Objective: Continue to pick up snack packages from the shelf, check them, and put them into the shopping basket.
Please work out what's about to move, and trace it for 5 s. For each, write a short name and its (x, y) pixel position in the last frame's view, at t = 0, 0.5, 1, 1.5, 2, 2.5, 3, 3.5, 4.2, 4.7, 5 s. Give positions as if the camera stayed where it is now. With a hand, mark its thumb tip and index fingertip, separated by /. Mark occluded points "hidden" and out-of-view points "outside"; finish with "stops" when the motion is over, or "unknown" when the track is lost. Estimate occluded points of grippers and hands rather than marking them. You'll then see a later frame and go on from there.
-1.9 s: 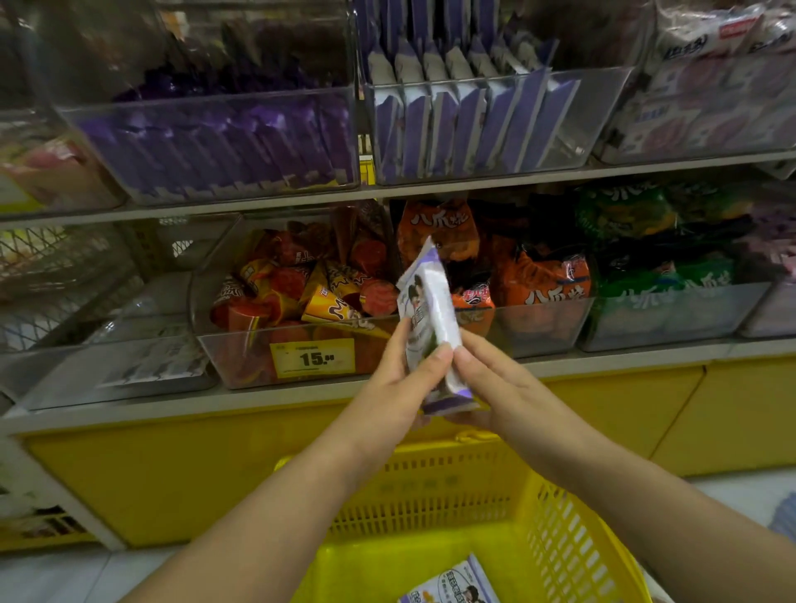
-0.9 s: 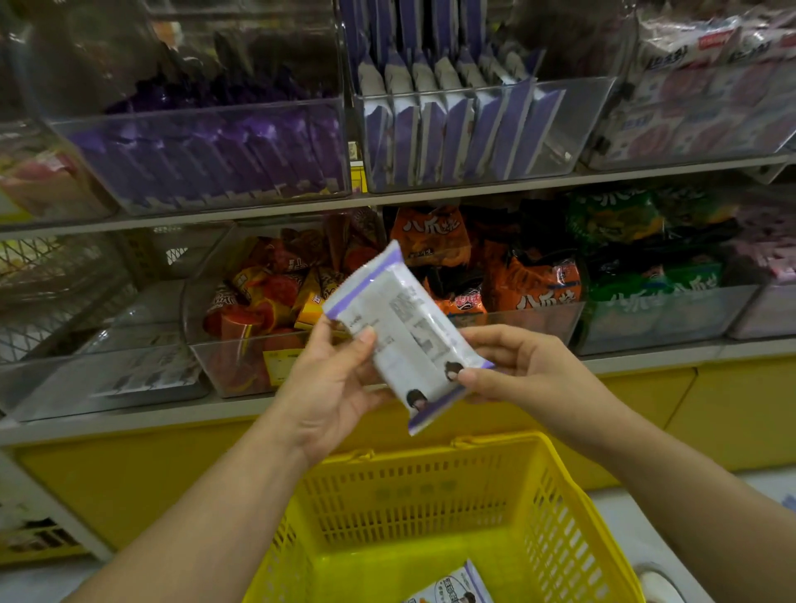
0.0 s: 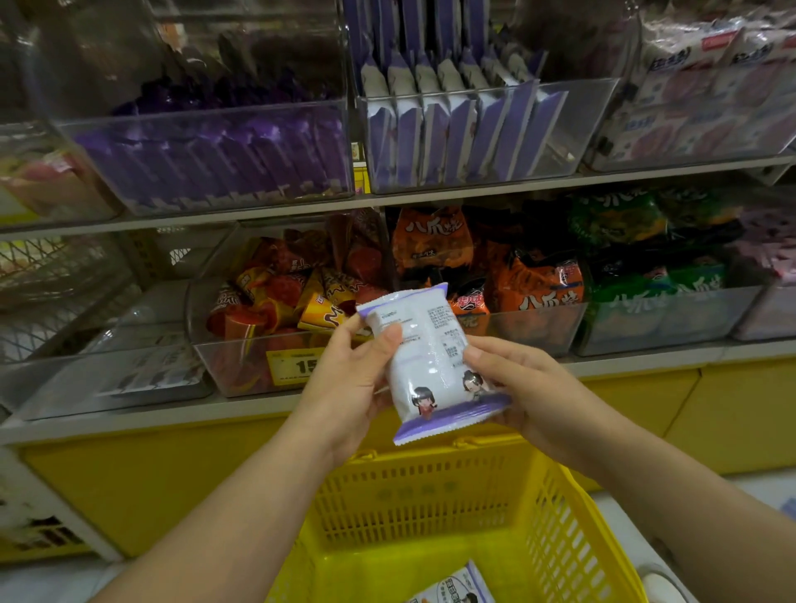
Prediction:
white and purple seaweed roll packet: (432, 363) (458, 343) (446, 354) (457, 346) (474, 312) (515, 153) (597, 43) (548, 95) (527, 113) (549, 119) (549, 119)
left hand: (399, 329)/(389, 313) (452, 381)/(418, 316) (424, 368)/(421, 330) (436, 352)/(439, 309) (496, 397)/(475, 294) (528, 226)/(542, 120) (543, 85)/(545, 54) (547, 116)/(535, 101) (556, 97)/(540, 63) (568, 108)/(551, 83) (569, 108)/(552, 81)
right hand: (465, 354)/(433, 343) (463, 341)/(459, 333) (449, 362)/(444, 344) (474, 336)/(456, 320) (483, 331)/(470, 284) (528, 165)/(554, 53) outside (565, 9)/(558, 24) (553, 83)/(533, 102) outside (464, 14)/outside

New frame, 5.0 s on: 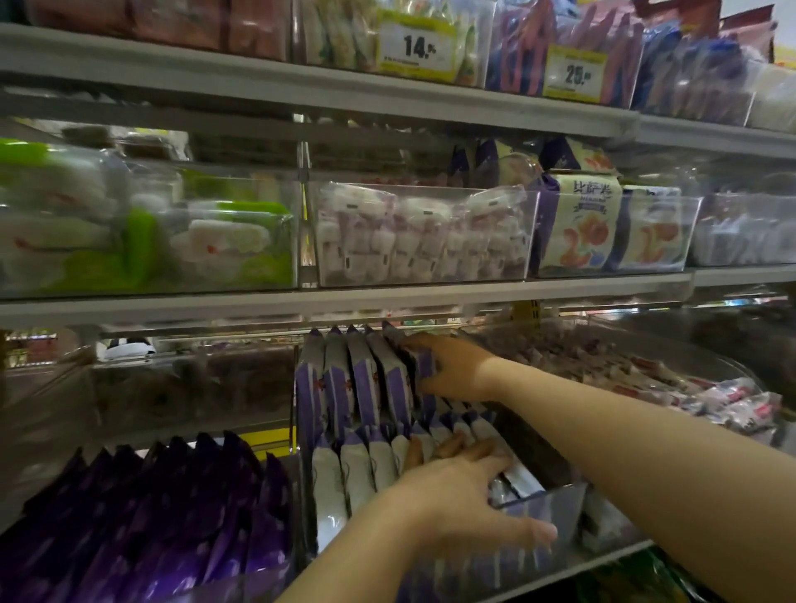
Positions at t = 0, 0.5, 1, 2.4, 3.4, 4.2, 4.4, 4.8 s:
white and purple seaweed roll packet: (417, 369) (456, 354) (507, 498) outside outside outside outside outside
left hand: (553, 523)/(512, 449) (550, 512)/(511, 447) (444, 517)/(472, 539) outside outside outside outside outside
right hand: (415, 383)/(395, 333) (469, 358)/(452, 352) (616, 599)/(572, 498) outside outside outside outside outside

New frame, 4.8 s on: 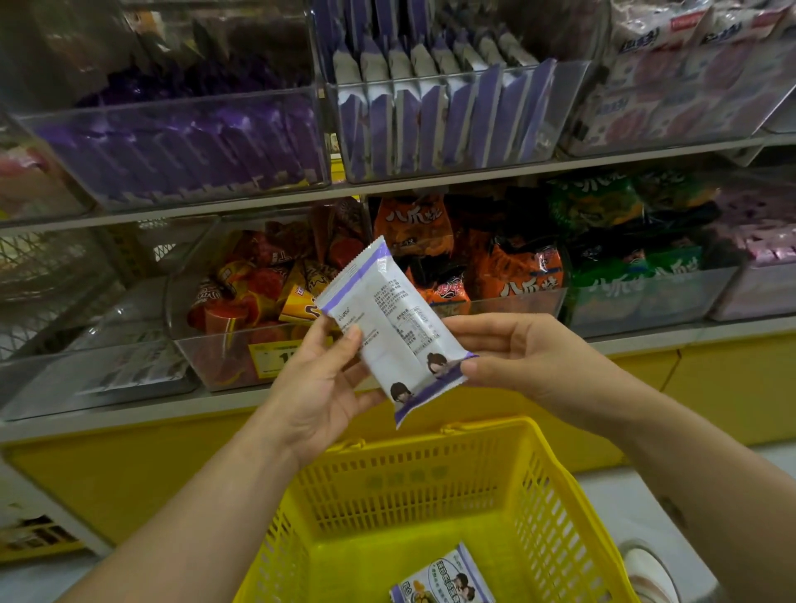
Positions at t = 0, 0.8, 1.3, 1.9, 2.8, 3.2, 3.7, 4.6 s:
white and purple seaweed roll packet: (394, 331) (411, 322) (447, 333) (422, 363) (422, 306) (578, 62) outside (536, 34)
left hand: (365, 333)/(367, 301) (416, 389)/(369, 273) (440, 380)/(435, 329) (399, 372)/(414, 353) (412, 303)/(416, 274) (531, 75)/(555, 86) (554, 52)/(549, 52) (533, 58)/(529, 75)
right hand: (457, 368)/(436, 328) (453, 362)/(429, 332) (456, 329)/(434, 313) (426, 368)/(402, 341) (453, 328)/(454, 256) (622, 44)/outside outside (541, 36)/(533, 35)

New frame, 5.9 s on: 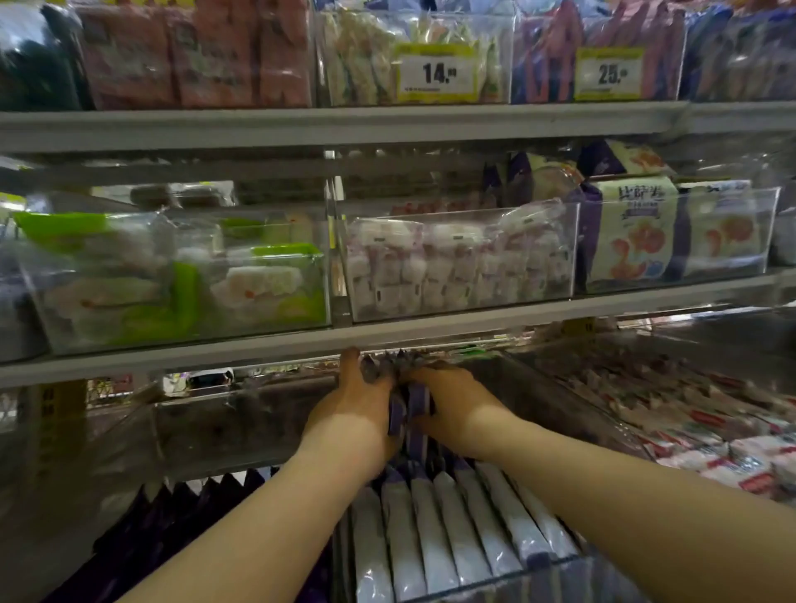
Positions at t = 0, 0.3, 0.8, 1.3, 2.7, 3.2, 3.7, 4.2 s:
bunch of white and purple snack packets: (398, 395) (411, 400) (461, 380) (484, 394) (483, 400) stops
white and purple seaweed roll packet: hidden hidden hidden hidden hidden (356, 428) (368, 414) (474, 533)
left hand: (394, 425)/(394, 371) (391, 429)/(404, 378) (422, 421)/(435, 340) (489, 413)/(468, 337) (341, 425)/(347, 394) (339, 425)/(346, 392) (342, 424)/(361, 401) (387, 501)/(347, 448)
right hand: (406, 408)/(392, 380) (425, 405)/(411, 366) (491, 391)/(474, 347) (521, 422)/(491, 359) (353, 470)/(369, 479) (350, 453)/(362, 459) (384, 369)/(380, 373) (600, 470)/(601, 498)

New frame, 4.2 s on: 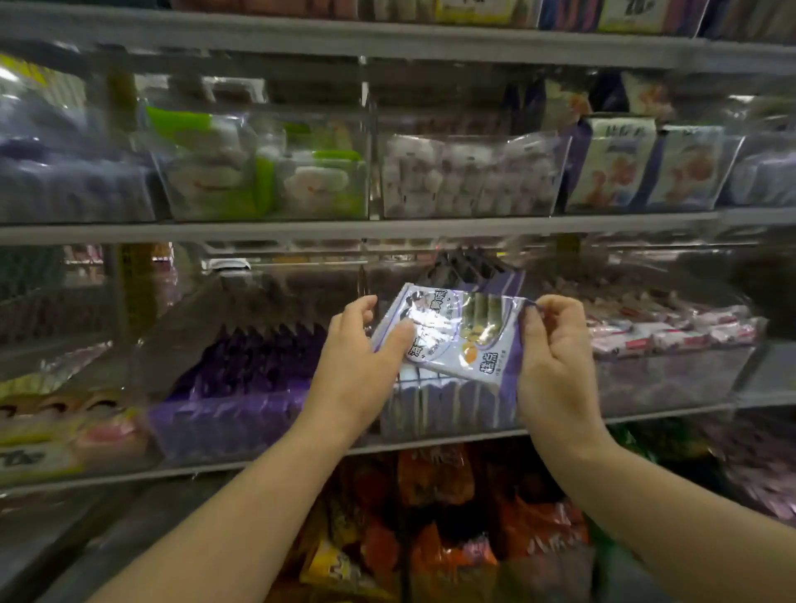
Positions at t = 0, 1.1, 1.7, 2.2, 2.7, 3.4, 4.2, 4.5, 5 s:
white and purple seaweed roll packet: (453, 333) outside outside outside outside outside outside outside outside
left hand: (405, 317)/(380, 294) outside outside outside/(448, 593) outside/(446, 595) outside/(441, 595) outside outside outside
right hand: (526, 303)/(520, 311) outside outside outside outside/(487, 581) outside outside outside outside

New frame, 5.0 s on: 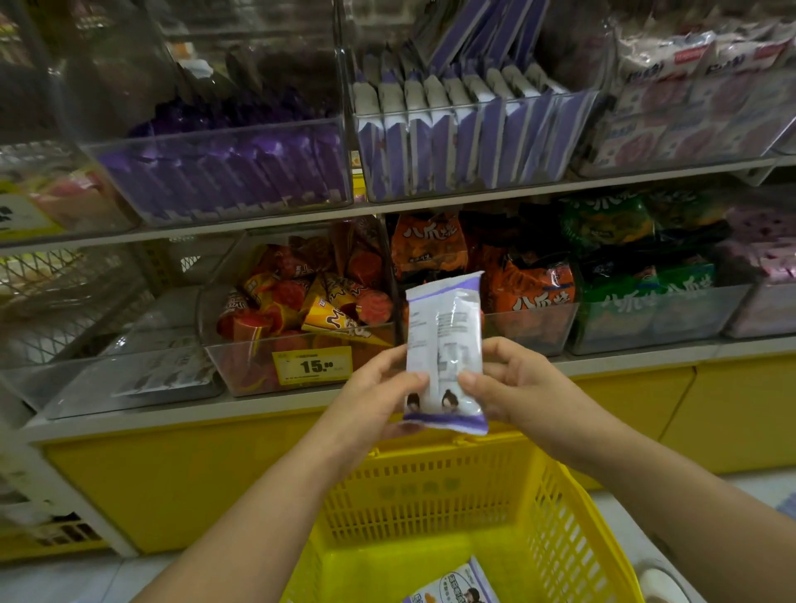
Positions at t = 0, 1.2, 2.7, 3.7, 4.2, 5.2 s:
white and purple seaweed roll packet: (445, 354) (404, 51) (370, 50) stops
white and purple seaweed roll packet: hidden hidden hidden outside (434, 273) (444, 409)
left hand: (431, 372)/(431, 347) (371, 6)/outside (335, 31)/outside outside/(347, 18) (435, 300)/(421, 253) (416, 361)/(428, 356)
right hand: (455, 378)/(450, 360) (389, 35)/outside (375, 82)/(386, 76) outside (467, 268)/(449, 256) (455, 354)/(430, 363)

